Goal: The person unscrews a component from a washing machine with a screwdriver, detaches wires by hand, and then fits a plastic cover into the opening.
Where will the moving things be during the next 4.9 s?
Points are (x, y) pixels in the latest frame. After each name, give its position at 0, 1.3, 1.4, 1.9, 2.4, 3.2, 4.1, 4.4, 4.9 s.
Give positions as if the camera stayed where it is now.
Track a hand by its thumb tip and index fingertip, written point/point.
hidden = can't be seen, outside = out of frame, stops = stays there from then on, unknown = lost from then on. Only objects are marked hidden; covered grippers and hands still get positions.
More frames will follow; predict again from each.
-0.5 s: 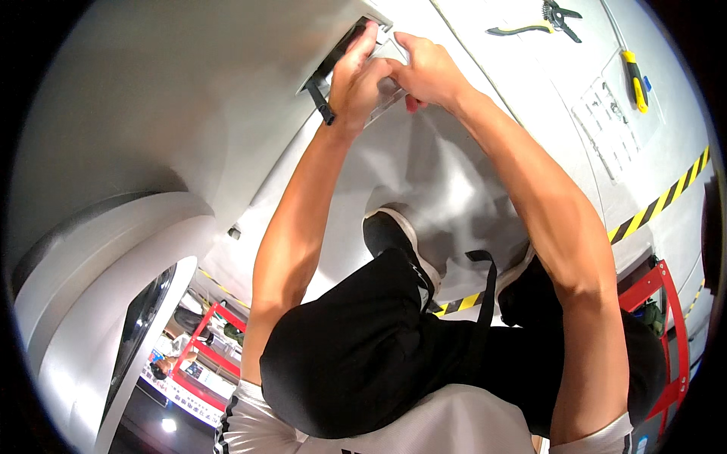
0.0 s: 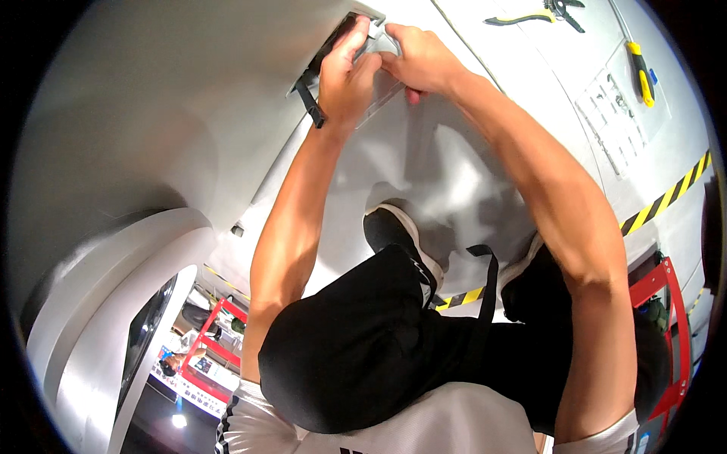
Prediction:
grey plastic filter cover: (383, 70) (359, 69) (359, 67) (356, 78) (344, 76) (343, 86) (364, 63) (359, 62) (368, 70)
short black drain hose: (310, 103) (310, 103) (310, 103) (310, 103) (309, 101) (318, 87) hidden hidden hidden
left hand: (375, 58)/(369, 21) (364, 96)/(380, 65) (364, 92)/(378, 62) (356, 147)/(349, 121) (334, 132)/(321, 110) (355, 106)/(309, 82) (368, 75)/(340, 46) (344, 36)/(365, 56) (336, 22)/(354, 45)
right hand: (381, 61)/(392, 56) (379, 36)/(385, 39) (377, 35)/(385, 42) (369, 51)/(371, 61) (346, 48)/(348, 62) (348, 56)/(350, 70) (361, 57)/(364, 74) (362, 58)/(360, 69) (377, 50)/(383, 68)

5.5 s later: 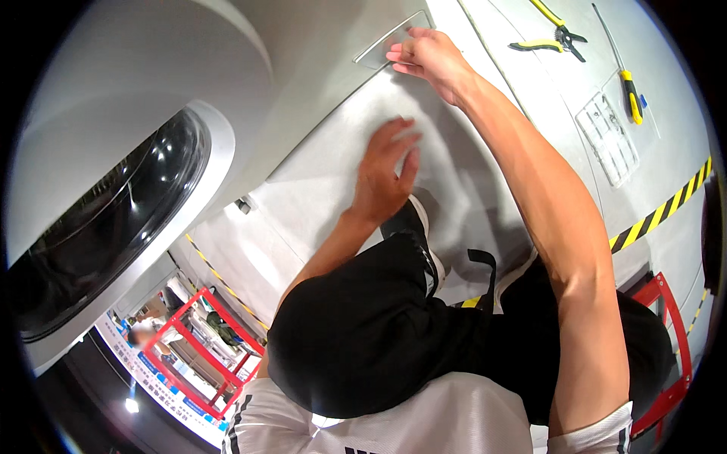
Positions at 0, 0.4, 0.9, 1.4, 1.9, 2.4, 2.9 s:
grey plastic filter cover: (392, 42) (399, 49) (414, 51) stops
left hand: (413, 149)/(418, 135) (425, 176)/(428, 162) (413, 207)/(421, 196) (421, 208)/(439, 190) (419, 174)/(430, 156) (410, 135)/(431, 136) (422, 171)/(428, 171)
right hand: (405, 48)/(411, 34) (411, 49)/(406, 49) (419, 79)/(419, 69) (440, 85)/(439, 77) (580, 89)/(592, 92) (530, 258)/(525, 241) (516, 245)/(520, 234)

